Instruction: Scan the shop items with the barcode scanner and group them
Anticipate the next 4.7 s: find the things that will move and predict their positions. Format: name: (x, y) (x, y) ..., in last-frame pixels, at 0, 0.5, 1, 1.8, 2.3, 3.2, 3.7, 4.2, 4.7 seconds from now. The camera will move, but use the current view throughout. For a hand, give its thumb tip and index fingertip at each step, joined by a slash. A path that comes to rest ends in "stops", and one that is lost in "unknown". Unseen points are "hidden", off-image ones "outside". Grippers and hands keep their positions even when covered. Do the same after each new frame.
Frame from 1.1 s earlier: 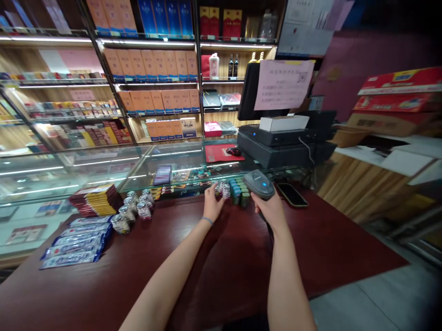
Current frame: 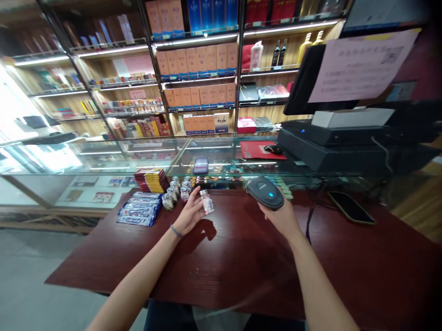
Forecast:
gray handheld barcode scanner: (266, 193) (221, 225) (222, 224) (228, 217) (230, 217) (287, 187) (308, 186) (302, 176) (252, 199)
small jar of pink candy: (207, 203) (184, 204) (184, 204) stops
small jar of yellow candy: hidden (250, 186) (250, 186) (250, 186) (250, 186) (250, 186) (253, 184) (245, 186) (199, 201)
left hand: (203, 202)/(200, 187) (180, 202)/(182, 189) (180, 200)/(181, 188) (183, 206)/(180, 198) (183, 204)/(180, 197) (225, 197)/(222, 184) (256, 191)/(253, 177) (248, 188)/(246, 179) (195, 199)/(193, 185)
right hand: (258, 203)/(264, 192) (228, 235)/(221, 217) (228, 234)/(223, 220) (231, 227)/(230, 215) (231, 227)/(231, 214) (284, 198)/(284, 186) (304, 198)/(303, 189) (293, 186)/(296, 179) (245, 207)/(247, 203)

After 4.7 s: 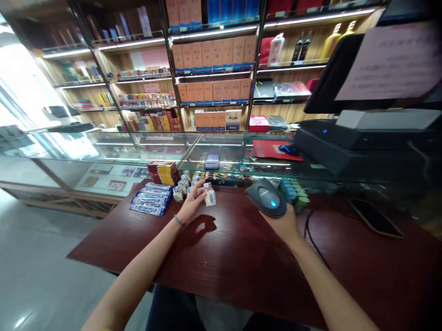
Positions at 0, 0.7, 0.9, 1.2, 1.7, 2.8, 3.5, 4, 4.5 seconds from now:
gray handheld barcode scanner: (267, 199) (223, 238) (224, 237) (230, 228) (233, 225) (306, 186) (321, 186) (268, 197) (228, 236)
small jar of yellow candy: (210, 196) (182, 205) (180, 205) (169, 200) (172, 202) stops
small jar of pink candy: (272, 187) (272, 187) (272, 187) (272, 187) (272, 187) (272, 187) (269, 187) (222, 201) (192, 206)
left hand: (206, 194)/(205, 180) (179, 202)/(179, 193) (176, 201)/(177, 191) (172, 203)/(167, 195) (175, 205)/(172, 196) (247, 195)/(247, 183) (272, 190)/(271, 180) (220, 199)/(216, 185) (187, 204)/(187, 193)
right hand: (258, 207)/(260, 203) (235, 245)/(224, 235) (234, 244)/(224, 233) (238, 238)/(230, 225) (238, 233)/(234, 223) (295, 195)/(296, 189) (308, 191)/(309, 185) (264, 207)/(269, 194) (239, 243)/(230, 232)

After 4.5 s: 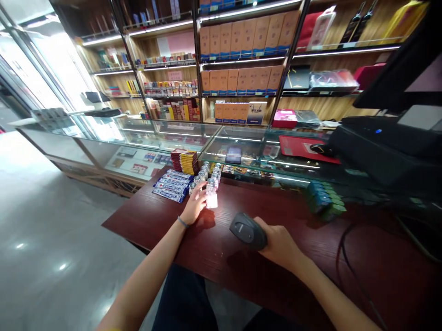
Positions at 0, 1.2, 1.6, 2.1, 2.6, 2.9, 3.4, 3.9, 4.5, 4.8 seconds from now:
gray handheld barcode scanner: (249, 232) (256, 221) (257, 220) (258, 220) (274, 207) (332, 194) (416, 204) (405, 201) (286, 202) (265, 214)
small blue mint tin: hidden hidden hidden hidden hidden hidden (323, 194) (318, 200) (239, 184) (236, 183)
left hand: (208, 194)/(208, 183) (210, 198)/(209, 189) (210, 197)/(209, 186) (211, 198)/(210, 184) (221, 201)/(221, 186) (264, 207)/(271, 191) (320, 209)/(333, 195) (316, 204)/(319, 198) (239, 180)/(239, 173) (235, 180)/(237, 174)
right hand: (259, 241)/(252, 228) (261, 233)/(258, 216) (263, 232)/(259, 215) (263, 231)/(261, 215) (274, 218)/(276, 206) (325, 204)/(329, 194) (390, 212)/(401, 222) (381, 209)/(395, 221) (287, 214)/(288, 202) (272, 226)/(270, 213)

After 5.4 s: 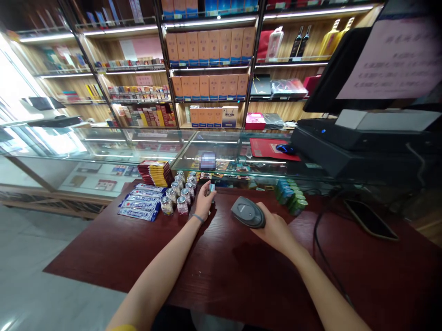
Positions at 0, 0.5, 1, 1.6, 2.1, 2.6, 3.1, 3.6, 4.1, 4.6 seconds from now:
gray handheld barcode scanner: (248, 212) (260, 207) (265, 206) (269, 204) (334, 194) (367, 202) (347, 197) (263, 207) (247, 220) (255, 211)
small blue mint tin: (212, 188) (209, 182) (207, 179) (210, 179) stops
small green mint tin: hidden hidden hidden hidden (309, 205) (310, 205) (289, 197) (220, 193) (216, 191) (214, 187)
left hand: (215, 191)/(211, 182) (213, 185)/(208, 178) (213, 180)/(207, 178) (215, 182)/(206, 174) (259, 199)/(253, 186) (303, 214)/(303, 199) (285, 202)/(275, 192) (217, 190)/(215, 181) (214, 188)/(213, 181) (217, 190)/(210, 182)
right hand: (252, 225)/(252, 212) (261, 218)/(263, 208) (264, 216)/(265, 207) (267, 213)/(269, 205) (322, 206)/(325, 203) (352, 212)/(359, 218) (332, 208)/(340, 212) (265, 219)/(265, 204) (255, 231)/(254, 220) (259, 223)/(259, 212)

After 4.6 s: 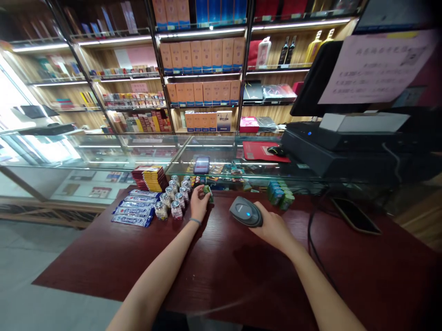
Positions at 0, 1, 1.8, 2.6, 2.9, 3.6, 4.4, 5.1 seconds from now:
gray handheld barcode scanner: (246, 212) (255, 209) (257, 208) (305, 194) (330, 195) (346, 197) (298, 195) (239, 221)
small green mint tin: (207, 190) (212, 181) (213, 182) (216, 183) stops
small green mint tin: hidden hidden hidden hidden (296, 200) (296, 205) (233, 202) (207, 195)
left hand: (210, 193)/(204, 186) (215, 185)/(215, 178) (214, 186)/(213, 177) (226, 184)/(222, 176) (268, 199)/(268, 187) (290, 209)/(294, 204) (230, 195)/(229, 187) (206, 189)/(209, 185)
right hand: (250, 224)/(250, 213) (257, 220)/(258, 209) (258, 219)/(261, 210) (297, 205)/(300, 195) (319, 206)/(323, 203) (332, 207)/(340, 210) (289, 204)/(293, 202) (245, 233)/(243, 222)

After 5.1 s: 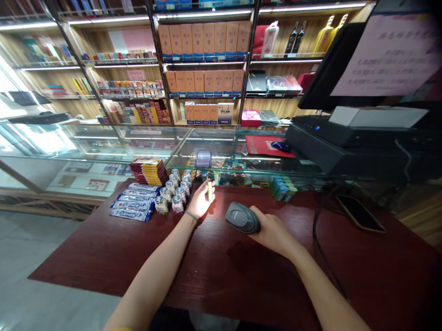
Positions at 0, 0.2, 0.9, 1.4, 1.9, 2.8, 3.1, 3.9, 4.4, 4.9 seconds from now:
gray handheld barcode scanner: (242, 218) (244, 217) (257, 206) (259, 206) (261, 206) (328, 189) (347, 191) (320, 191) (239, 219) (239, 219)
small green mint tin: (210, 190) (211, 191) (216, 182) (215, 179) (216, 178) (217, 182) stops
small blue mint tin: hidden hidden hidden hidden hidden (285, 192) (285, 192) (250, 191) (203, 191) (204, 190)
left hand: (209, 184)/(211, 180) (209, 185)/(209, 179) (219, 184)/(215, 178) (217, 182)/(214, 177) (217, 181)/(214, 175) (248, 189)/(247, 178) (279, 196)/(280, 183) (249, 190)/(242, 183) (202, 186)/(202, 181) (201, 186)/(202, 182)
right hand: (249, 230)/(247, 219) (250, 228)/(249, 217) (260, 219)/(260, 206) (260, 218)/(260, 207) (262, 218)/(262, 206) (316, 200)/(322, 202) (332, 201)/(340, 209) (310, 202)/(313, 199) (246, 230)/(244, 214) (245, 231)/(244, 220)

